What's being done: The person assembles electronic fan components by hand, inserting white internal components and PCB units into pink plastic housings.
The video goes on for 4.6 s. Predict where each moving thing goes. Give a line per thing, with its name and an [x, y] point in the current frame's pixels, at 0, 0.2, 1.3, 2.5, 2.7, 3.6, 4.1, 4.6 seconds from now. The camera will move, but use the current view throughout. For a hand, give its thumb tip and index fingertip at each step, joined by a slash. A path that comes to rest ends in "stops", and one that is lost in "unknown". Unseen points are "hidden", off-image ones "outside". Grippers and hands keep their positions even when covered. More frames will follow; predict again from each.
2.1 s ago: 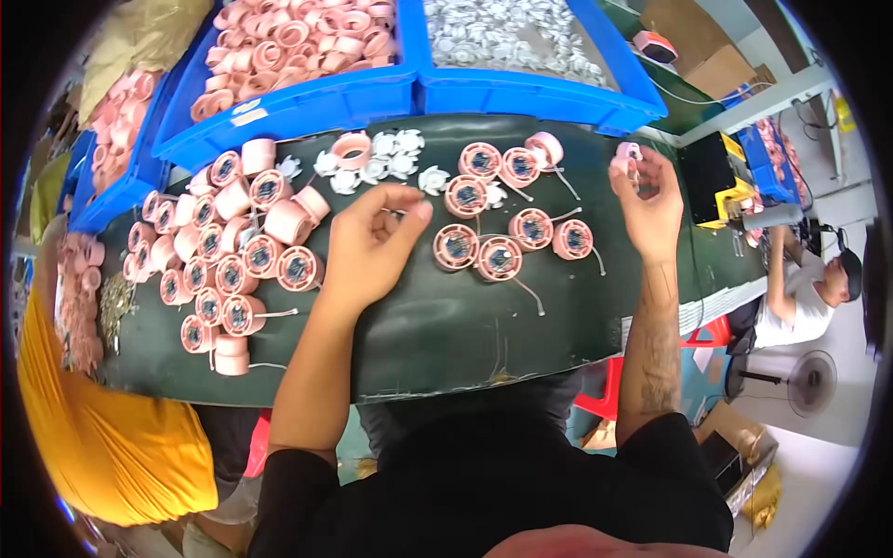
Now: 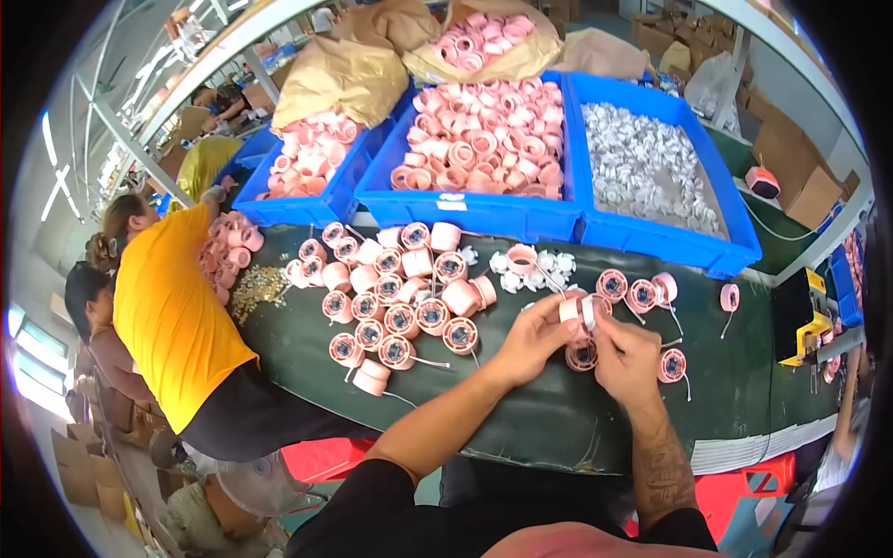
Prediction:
pink fan base with white impeller and wire: [730, 297] [730, 297] [730, 297] [640, 328] [565, 334] [549, 274] [553, 278] [541, 288]
pink fan unit with wire: [578, 314] [573, 310] [539, 268] hidden hidden hidden hidden hidden
left hand: [576, 327]/[581, 296] [575, 319]/[580, 290] [556, 286]/[544, 260] [555, 296]/[575, 302] [553, 292]/[580, 332] [557, 277]/[542, 253] [566, 285]/[553, 257] [554, 306]/[542, 271]
right hand: [597, 329]/[592, 309] [637, 328]/[639, 297] [841, 236]/[830, 204] [653, 320]/[645, 315] [573, 321]/[579, 310] [576, 283]/[577, 263] [590, 276]/[582, 275] [566, 299]/[568, 276]

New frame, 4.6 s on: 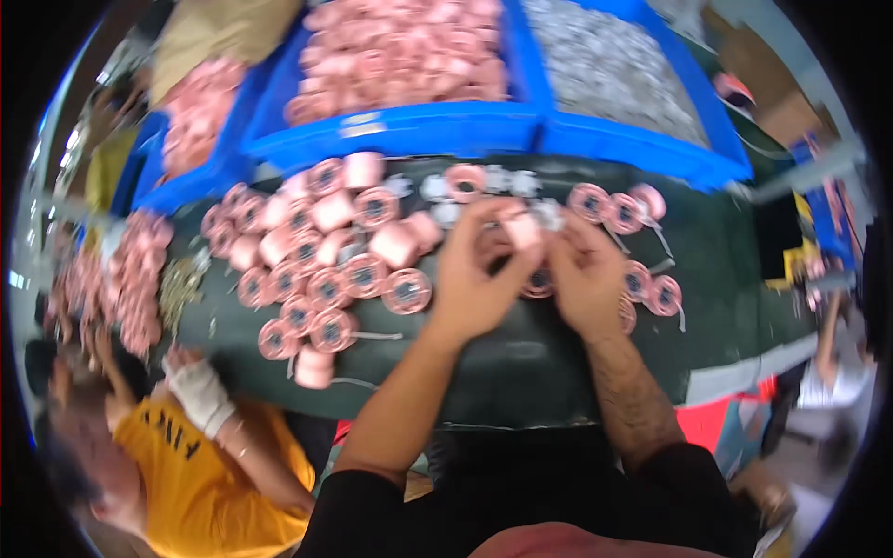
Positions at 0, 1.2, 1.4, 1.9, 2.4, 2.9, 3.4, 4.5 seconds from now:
pink fan base with white impeller and wire: [520, 230] [607, 284] [529, 244] [458, 276] [427, 229] [530, 250] [604, 234] [629, 263]
pink housing ring: [465, 181] [465, 181] [465, 181] [465, 181] [507, 191] [540, 245] [578, 242] [562, 254]
left hand: [538, 249]/[517, 205] [535, 251]/[527, 202] [468, 211]/[471, 182] [398, 226]/[442, 207] [422, 202]/[439, 184] [474, 216]/[513, 204] [469, 221]/[498, 190] [550, 275]/[542, 222]
right hand: [550, 236]/[549, 206] [665, 259]/[663, 232] [727, 230]/[722, 212] [564, 172]/[559, 162] [507, 214]/[501, 194] [534, 269]/[555, 217] [582, 262]/[595, 206] [564, 280]/[566, 226]

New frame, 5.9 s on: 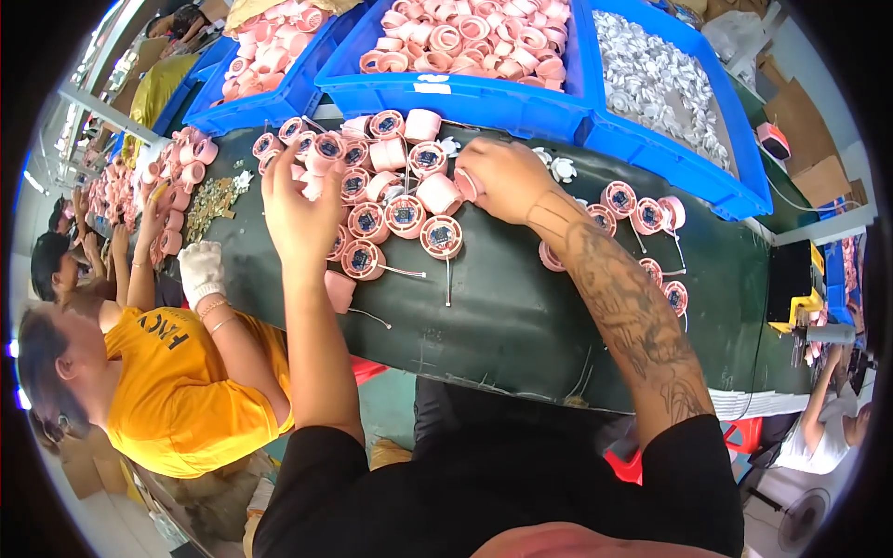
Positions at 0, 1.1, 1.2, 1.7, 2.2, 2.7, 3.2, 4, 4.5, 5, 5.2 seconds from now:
pink housing ring: [467, 183] [613, 221] [610, 226] [607, 229] [604, 237] [539, 208] [310, 213] hidden hidden hidden hidden
pink fan base with white impeller and wire: hidden [543, 191] [551, 203] [554, 211] [568, 227] [514, 202] [299, 219] hidden hidden hidden hidden
left hand: [342, 168]/[306, 145] [512, 181]/[542, 162] [519, 188]/[545, 166] [533, 203]/[550, 172] [570, 251]/[570, 199] [518, 222]/[510, 176] [351, 228]/[306, 202] [386, 216]/[357, 180] [419, 47]/[396, 30] [437, 55]/[431, 59] [468, 52]/[439, 59]
right hand: [480, 192]/[467, 165] [624, 221]/[593, 213] [625, 214]/[583, 228] [623, 214]/[582, 238] [613, 224]/[590, 231] [667, 229]/[652, 225] [475, 283]/[451, 201] [484, 255]/[465, 193] [722, 334]/[719, 361] [712, 338]/[714, 361] [713, 336]/[714, 358]

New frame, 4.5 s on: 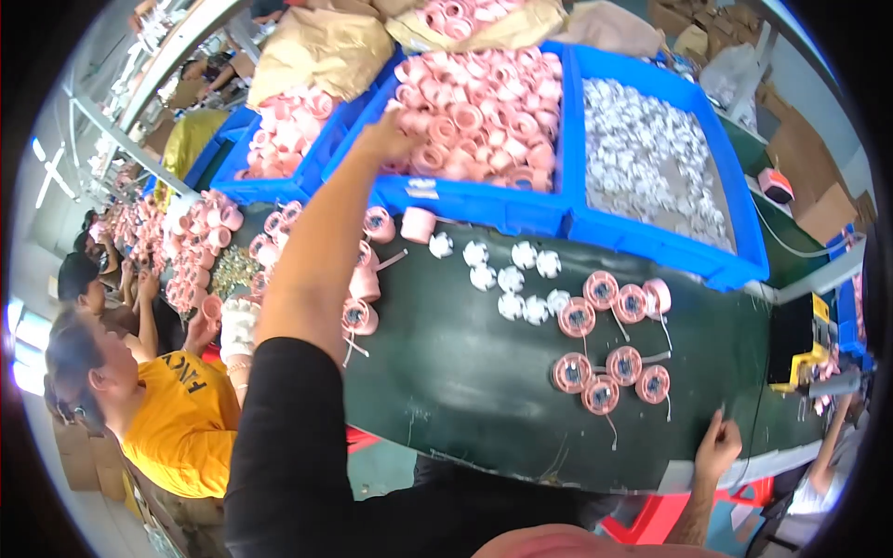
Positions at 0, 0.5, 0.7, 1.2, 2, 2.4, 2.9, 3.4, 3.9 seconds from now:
handful of pink housing rings: hidden hidden hidden [427, 100] [488, 283] [516, 273] stops
left hand: [426, 138]/[407, 116] [444, 144]/[440, 145] [474, 139]/[449, 144] [439, 94]/[430, 98] [501, 267]/[496, 277] [499, 207]/[476, 204] [491, 180]/[477, 144] [447, 193]/[454, 149] [424, 165]/[433, 156]
right hand: [718, 409]/[714, 435] [708, 414]/[709, 436] [709, 411]/[710, 433] [704, 411]/[706, 431] [698, 408]/[701, 428] [698, 410]/[699, 429] stops

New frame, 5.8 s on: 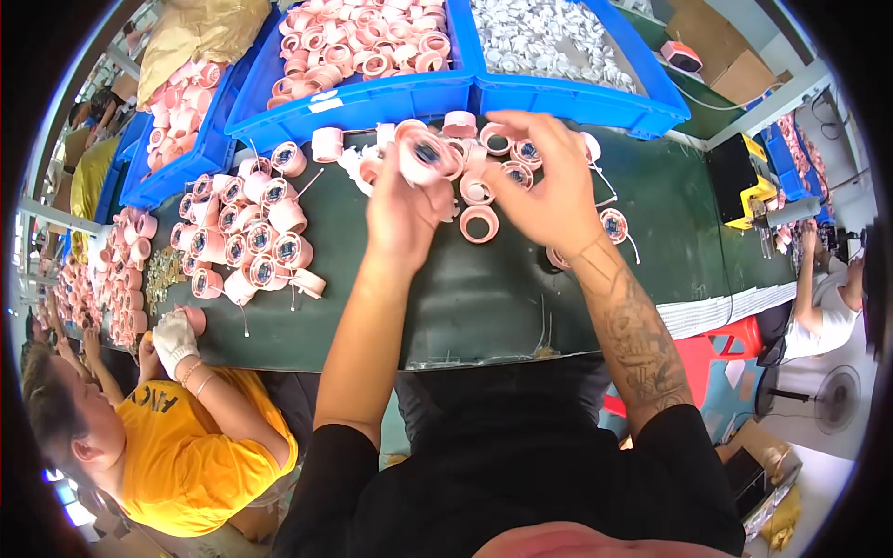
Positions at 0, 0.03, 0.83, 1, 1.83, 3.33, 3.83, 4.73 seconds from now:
pink fan base with white impeller and wire: [423, 153] [411, 145] [431, 220] [417, 210] [433, 193] [441, 188] [451, 197] [457, 196]
pink housing ring: [477, 187] [477, 187] [494, 193] [498, 179] [497, 178] [505, 175] [500, 184] [480, 183]
left hand: [395, 155]/[440, 148] [384, 149]/[423, 136] [402, 187]/[428, 200] [379, 177]/[425, 165] [383, 170]/[442, 163] [404, 183]/[439, 165] [424, 191]/[448, 173] [432, 193]/[441, 173]
right hand: [469, 200]/[476, 156] [475, 185]/[482, 157] [484, 219]/[514, 175] [491, 211]/[511, 160] [503, 202]/[500, 154] [513, 195]/[509, 154] [503, 212]/[499, 164] [480, 228]/[482, 154]

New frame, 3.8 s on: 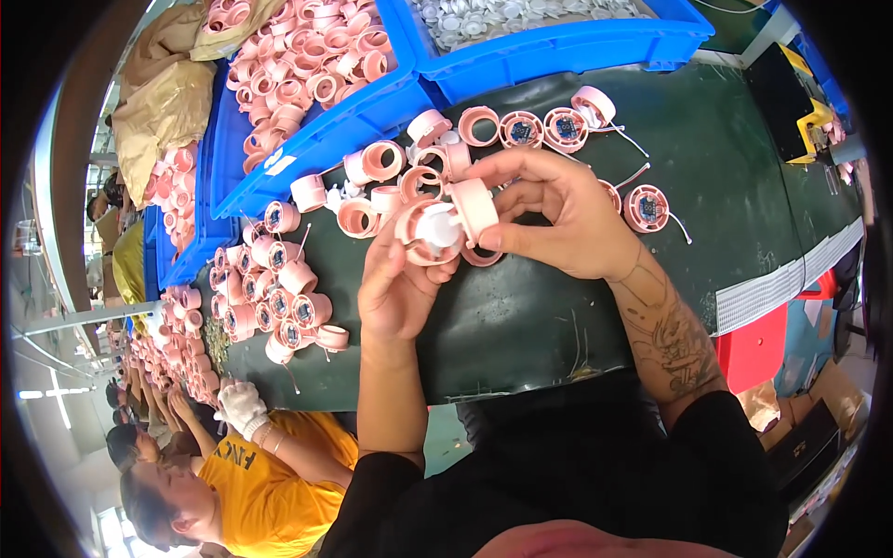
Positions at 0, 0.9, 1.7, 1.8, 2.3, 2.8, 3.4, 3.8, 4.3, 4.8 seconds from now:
pink fan base with white impeller and wire: [431, 232] [431, 237] [319, 286] [325, 275] [316, 260] stops
pink housing ring: [473, 211] [452, 213] [322, 278] [322, 270] [318, 253] stops
pink housing ring: [481, 251] [481, 251] [478, 242] [478, 243] [664, 254] [562, 210] [500, 193] [499, 194] [490, 196] [498, 194]
pink fan base with white impeller and wire: [597, 235] [597, 235] [597, 235] [597, 235] [580, 242] [445, 184] [427, 199] [435, 209] [465, 204] [500, 197]
left hand: [391, 243]/[426, 197] [402, 241]/[413, 205] [334, 282]/[304, 274] [351, 281]/[324, 270] [597, 279]/[584, 232] [428, 221]/[429, 166] [378, 215]/[419, 165] [390, 223]/[425, 168] [482, 231]/[451, 175] [510, 220]/[470, 189]
right hand: [488, 244]/[470, 179] [467, 269]/[440, 179] [495, 263]/[496, 250] [496, 255]/[495, 249] [652, 283]/[681, 267] [564, 240]/[567, 184] [513, 238]/[489, 161] [516, 230]/[491, 165] [504, 238]/[483, 161] [494, 217]/[478, 154]

